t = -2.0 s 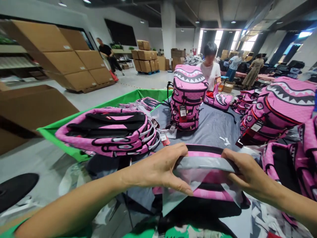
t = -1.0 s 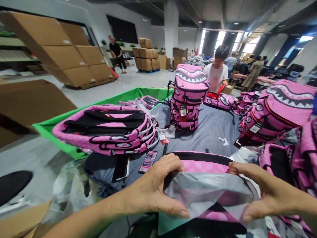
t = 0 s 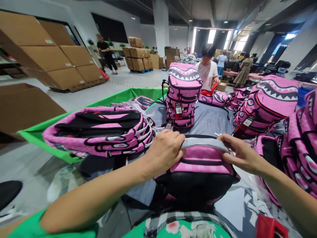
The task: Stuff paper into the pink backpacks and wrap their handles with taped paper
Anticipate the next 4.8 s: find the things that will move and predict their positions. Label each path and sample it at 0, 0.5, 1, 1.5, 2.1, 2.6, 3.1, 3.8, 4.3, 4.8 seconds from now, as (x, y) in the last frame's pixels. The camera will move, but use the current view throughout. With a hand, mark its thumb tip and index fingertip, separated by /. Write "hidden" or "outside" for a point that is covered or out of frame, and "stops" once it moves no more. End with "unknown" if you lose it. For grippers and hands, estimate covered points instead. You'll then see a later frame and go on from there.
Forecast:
pink and black backpack: (197, 171) (201, 188) (199, 193) (196, 186) (196, 189) (194, 183) (198, 187) (200, 178) (192, 174) (197, 172)
white tissue paper handle wrap: (202, 144) (202, 175) (199, 177) (201, 169) (200, 167) (201, 163) (200, 186) (204, 170) (203, 154) (212, 149)
left hand: (180, 147)/(178, 149) (171, 160)/(176, 165) (177, 171)/(170, 176) (194, 156)/(180, 158) (203, 157)/(193, 160) (195, 151)/(187, 158) (184, 193)/(181, 188) (181, 171)/(184, 174) (215, 163)/(205, 165) (214, 162)/(207, 159)
right hand: (221, 152)/(218, 147) (220, 179)/(213, 164) (210, 169)/(215, 172) (214, 159)/(221, 164) (217, 171)/(220, 170) (225, 180)/(230, 168) (214, 207)/(236, 200) (234, 177)/(232, 187) unknown

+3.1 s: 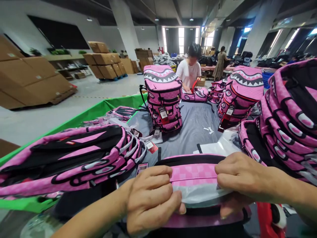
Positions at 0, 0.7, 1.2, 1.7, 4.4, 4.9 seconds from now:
pink and black backpack: (196, 195) (196, 185) (188, 182) (193, 177) hidden hidden
white tissue paper handle wrap: (198, 194) (198, 175) (194, 159) (203, 150) hidden hidden
left hand: (183, 208)/(179, 202) (175, 184)/(179, 186) (208, 165)/(199, 170) (206, 164)/(199, 163) unknown
right hand: (215, 212)/(233, 197) (227, 173)/(227, 183) unknown

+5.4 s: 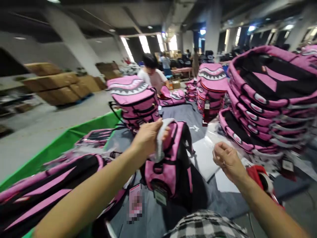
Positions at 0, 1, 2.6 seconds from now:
pink and black backpack: hidden (168, 179) (168, 141)
white tissue paper handle wrap: hidden (165, 140) (153, 129)
piece of clear tape: (214, 152) (172, 130) hidden
right hand: (214, 148)/(216, 154) (166, 130)/(175, 133) (222, 180)/(224, 181)

